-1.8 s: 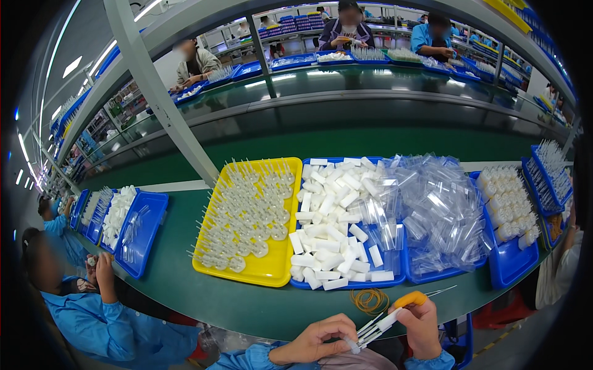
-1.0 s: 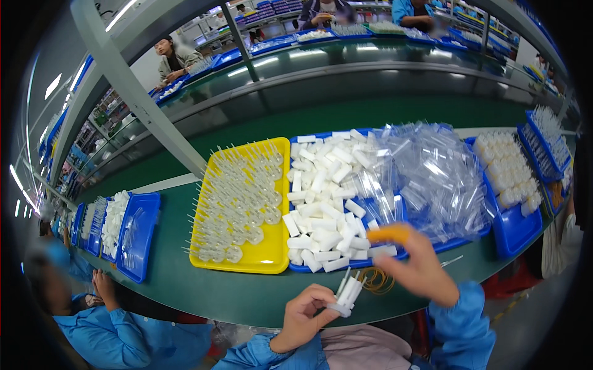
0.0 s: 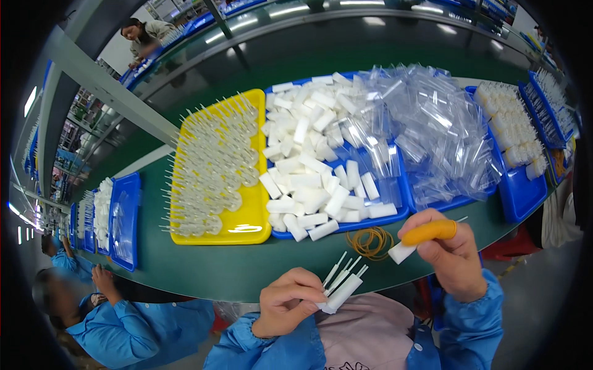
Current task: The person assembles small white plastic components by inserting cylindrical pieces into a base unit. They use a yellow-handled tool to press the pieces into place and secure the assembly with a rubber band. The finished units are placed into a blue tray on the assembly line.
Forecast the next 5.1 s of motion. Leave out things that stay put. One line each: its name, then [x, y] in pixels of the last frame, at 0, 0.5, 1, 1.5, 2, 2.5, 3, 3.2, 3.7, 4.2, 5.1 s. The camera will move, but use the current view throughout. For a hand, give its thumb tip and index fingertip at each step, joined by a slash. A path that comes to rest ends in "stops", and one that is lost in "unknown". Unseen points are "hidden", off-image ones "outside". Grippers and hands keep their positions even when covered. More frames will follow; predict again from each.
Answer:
white plastic base with prongs: [336, 290] [359, 284] [363, 288] [340, 294] [301, 292] [332, 284] [337, 284] [335, 283] [316, 278] [309, 291] [337, 291]
white plastic tube piece: [345, 291] [366, 288] hidden hidden hidden hidden hidden hidden hidden hidden hidden
white plastic tube piece: [403, 250] [395, 247] [375, 280] [344, 292] hidden hidden hidden hidden hidden hidden hidden
white plastic tube piece: hidden hidden hidden hidden [327, 233] [349, 234] [355, 254] [340, 275] [319, 275] hidden hidden
white plastic tube piece: hidden hidden hidden hidden hidden hidden hidden hidden hidden [322, 229] [346, 242]
left hand: [320, 303]/[323, 296] [344, 300]/[351, 292] [346, 301]/[355, 292] [327, 310]/[324, 296] [292, 307]/[284, 298] [317, 298]/[314, 288] [322, 305]/[333, 296] [321, 303]/[328, 290] [308, 297]/[304, 283] [300, 310]/[299, 305] [331, 314]/[337, 307]
right hand: [421, 245]/[409, 227] [409, 239]/[399, 224] [389, 267]/[375, 254] [363, 279]/[351, 258] [332, 240]/[329, 222] [360, 230]/[342, 211] [364, 239]/[354, 231] [347, 267]/[344, 255] [329, 247]/[326, 234] [321, 243]/[325, 226] [340, 222]/[339, 219]

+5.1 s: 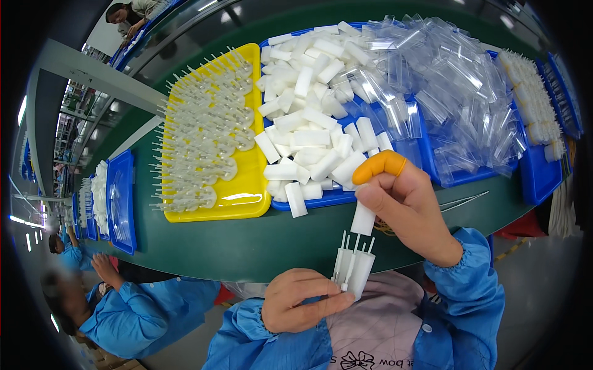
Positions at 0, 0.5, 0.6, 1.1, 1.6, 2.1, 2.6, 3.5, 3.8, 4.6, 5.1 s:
white plastic base with prongs: [351, 273] [355, 267] [356, 276] [353, 271] [266, 245] [314, 270] [322, 266] [344, 280] [338, 271] [332, 255] [334, 255]
white plastic tube piece: [364, 216] [362, 254] [354, 273] hidden hidden hidden hidden hidden hidden hidden hidden
white plastic tube piece: [296, 200] [296, 200] [296, 200] [296, 200] [296, 194] [319, 206] [328, 229] hidden hidden hidden hidden
left hand: [344, 299]/[351, 294] [348, 295]/[351, 293] [349, 304]/[349, 303] [341, 297]/[322, 281] [260, 261]/[248, 257] [298, 290]/[304, 287] [311, 292]/[317, 287] [341, 305]/[317, 298] [346, 303]/[321, 248] [330, 280]/[313, 235] [325, 278]/[314, 235]
right hand: [359, 192]/[356, 187] [365, 239]/[363, 226] [359, 262]/[359, 248] [354, 261]/[356, 243] [318, 216]/[299, 202] [329, 192]/[321, 178] [333, 220]/[327, 210] [350, 288]/[351, 274] [350, 292]/[348, 279] [404, 151]/[411, 137] [413, 149]/[409, 136]

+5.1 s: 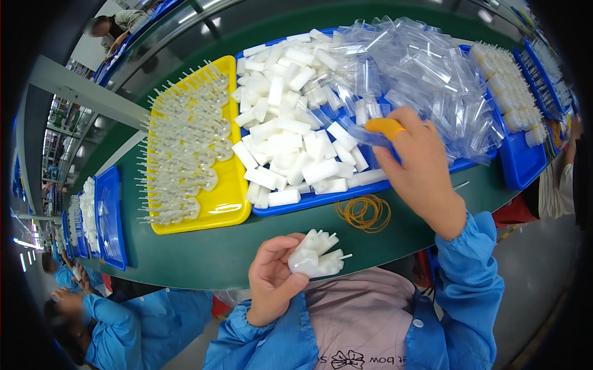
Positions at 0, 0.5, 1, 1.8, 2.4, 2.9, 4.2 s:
white plastic base with prongs: [314, 256] [322, 258] [325, 259] [322, 262] [330, 259] [336, 264] [319, 244]
clear plastic sleeve: [369, 136] [370, 248] [352, 257] [340, 267] hidden hidden hidden
clear plastic sleeve: hidden hidden hidden hidden [368, 263] [345, 272] [327, 255]
left hand: [308, 279]/[293, 238] [319, 282]/[310, 252] [324, 283]/[311, 255] [320, 287]/[303, 243] [321, 291]/[305, 256] [325, 292]/[312, 259] [304, 265]/[294, 239]
right hand: [383, 147]/[379, 135] [383, 252]/[386, 225] [367, 263]/[372, 235] [364, 267]/[370, 241] [382, 268]/[388, 250] [364, 276]/[365, 256] [391, 173]/[388, 133]

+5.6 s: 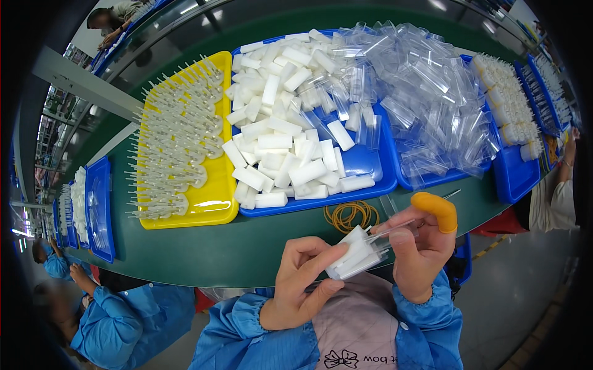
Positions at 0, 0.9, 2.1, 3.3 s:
white plastic base with prongs: [352, 255] [341, 246] [323, 242] [347, 261]
clear plastic sleeve: hidden [383, 239] [335, 251] hidden
clear plastic sleeve: [389, 205] [389, 205] [398, 214] [390, 248]
left hand: [344, 284]/[341, 249] [327, 272]/[319, 235] [308, 266]/[298, 234] [340, 292]/[333, 250]
right hand: [393, 230]/[415, 194] [398, 233]/[402, 220] [389, 220]/[400, 197] [392, 260]/[409, 218]

